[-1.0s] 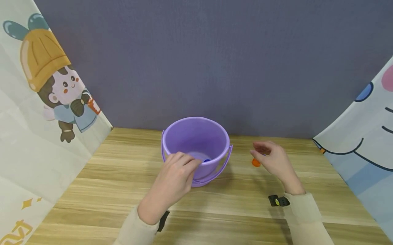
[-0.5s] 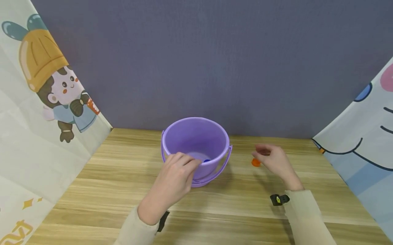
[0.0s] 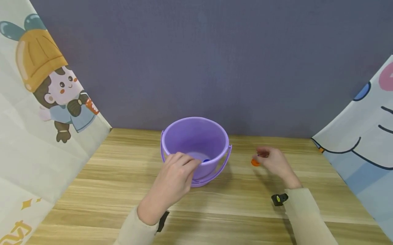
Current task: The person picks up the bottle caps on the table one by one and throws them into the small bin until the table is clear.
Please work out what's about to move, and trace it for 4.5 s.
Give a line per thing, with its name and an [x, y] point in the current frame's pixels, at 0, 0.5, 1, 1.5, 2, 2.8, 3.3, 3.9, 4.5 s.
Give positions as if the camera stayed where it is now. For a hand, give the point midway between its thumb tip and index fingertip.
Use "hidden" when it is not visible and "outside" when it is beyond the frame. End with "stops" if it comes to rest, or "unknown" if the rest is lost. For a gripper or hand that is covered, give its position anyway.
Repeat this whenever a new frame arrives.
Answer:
orange bottle cap: [255, 163] [255, 163] [255, 161] [256, 160] [254, 168] [254, 174] [253, 174] [252, 171] [251, 169]
left hand: [200, 167] [200, 167] [200, 167] [200, 167] [196, 173] [192, 176] [191, 177] [192, 174] [192, 173]
right hand: [257, 154] [257, 157] [257, 159] [256, 160] [256, 167] [259, 175] [257, 176] [256, 172] [255, 171]

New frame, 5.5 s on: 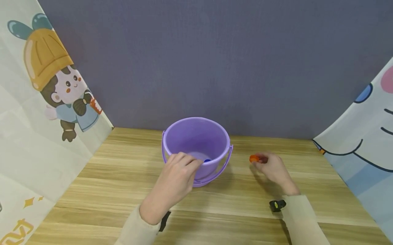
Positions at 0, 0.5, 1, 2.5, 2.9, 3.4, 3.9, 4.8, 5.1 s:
orange bottle cap: [254, 159] [254, 161] [253, 160] [256, 141] [257, 140] [257, 148] [257, 146] [253, 160] [253, 160]
left hand: [202, 167] [200, 171] [200, 171] [217, 155] [217, 155] [211, 164] [211, 164] [201, 176] [202, 176]
right hand: [257, 161] [257, 163] [256, 162] [259, 142] [259, 141] [259, 149] [259, 148] [255, 161] [255, 162]

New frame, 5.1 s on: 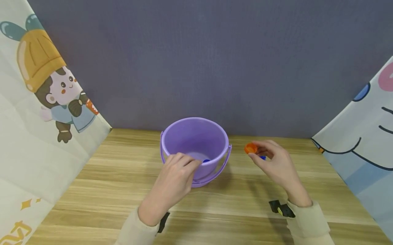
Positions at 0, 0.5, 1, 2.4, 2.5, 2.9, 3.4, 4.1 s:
orange bottle cap: [251, 148] [249, 143] [242, 149] [232, 142] [231, 142] [227, 141] [223, 139] [218, 134]
left hand: [201, 166] [205, 160] [199, 166] [199, 166] unknown
right hand: [252, 150] [250, 145] [244, 150] [233, 144] [233, 144] [227, 142] [223, 141] [219, 136]

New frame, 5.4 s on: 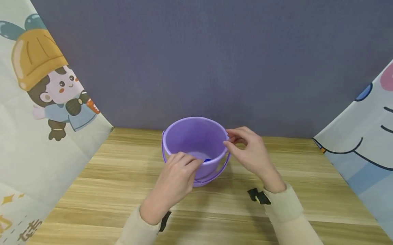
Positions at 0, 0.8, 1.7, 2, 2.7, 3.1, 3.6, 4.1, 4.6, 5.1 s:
left hand: [202, 166] [192, 178] [163, 205] [163, 205] [171, 198] stops
right hand: [227, 139] [230, 155] [220, 190] [223, 191] [232, 182] [236, 182] [240, 182] [247, 181] [256, 180] [260, 180]

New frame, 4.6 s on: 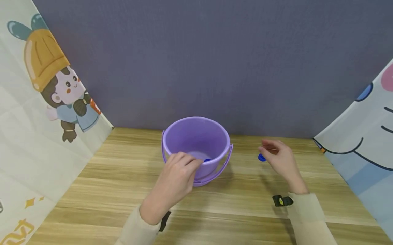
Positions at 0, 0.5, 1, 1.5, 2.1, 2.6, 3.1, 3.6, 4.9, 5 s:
blue bottle cap: [262, 157] [262, 157] [262, 157] [262, 157] [262, 157] [262, 157] [268, 150] [268, 151] [260, 156] [261, 155]
left hand: [202, 166] [202, 166] [202, 166] [202, 166] [202, 167] [205, 166] [209, 162] unknown
right hand: [263, 145] [266, 145] [267, 146] [267, 148] [267, 152] [266, 152] [265, 150] [265, 152] [261, 153] [262, 154]

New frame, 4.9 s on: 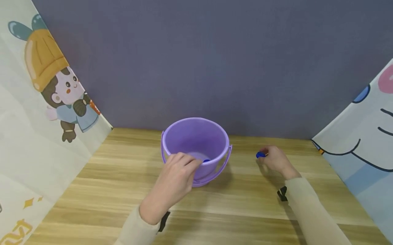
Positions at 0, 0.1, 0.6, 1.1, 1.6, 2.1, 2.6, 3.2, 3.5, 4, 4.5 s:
blue bottle cap: [260, 155] [261, 155] [260, 153] [258, 152] [257, 151] [255, 149] [253, 146] [252, 145] [252, 144] [252, 143] [249, 148]
left hand: [201, 166] [201, 166] [203, 166] [204, 166] [204, 166] [203, 166] [206, 162] [208, 162] [209, 163] [210, 163] [206, 168]
right hand: [262, 155] [262, 155] [261, 153] [259, 152] [258, 151] [256, 150] [254, 146] [253, 146] [253, 145] [253, 144] [250, 149]

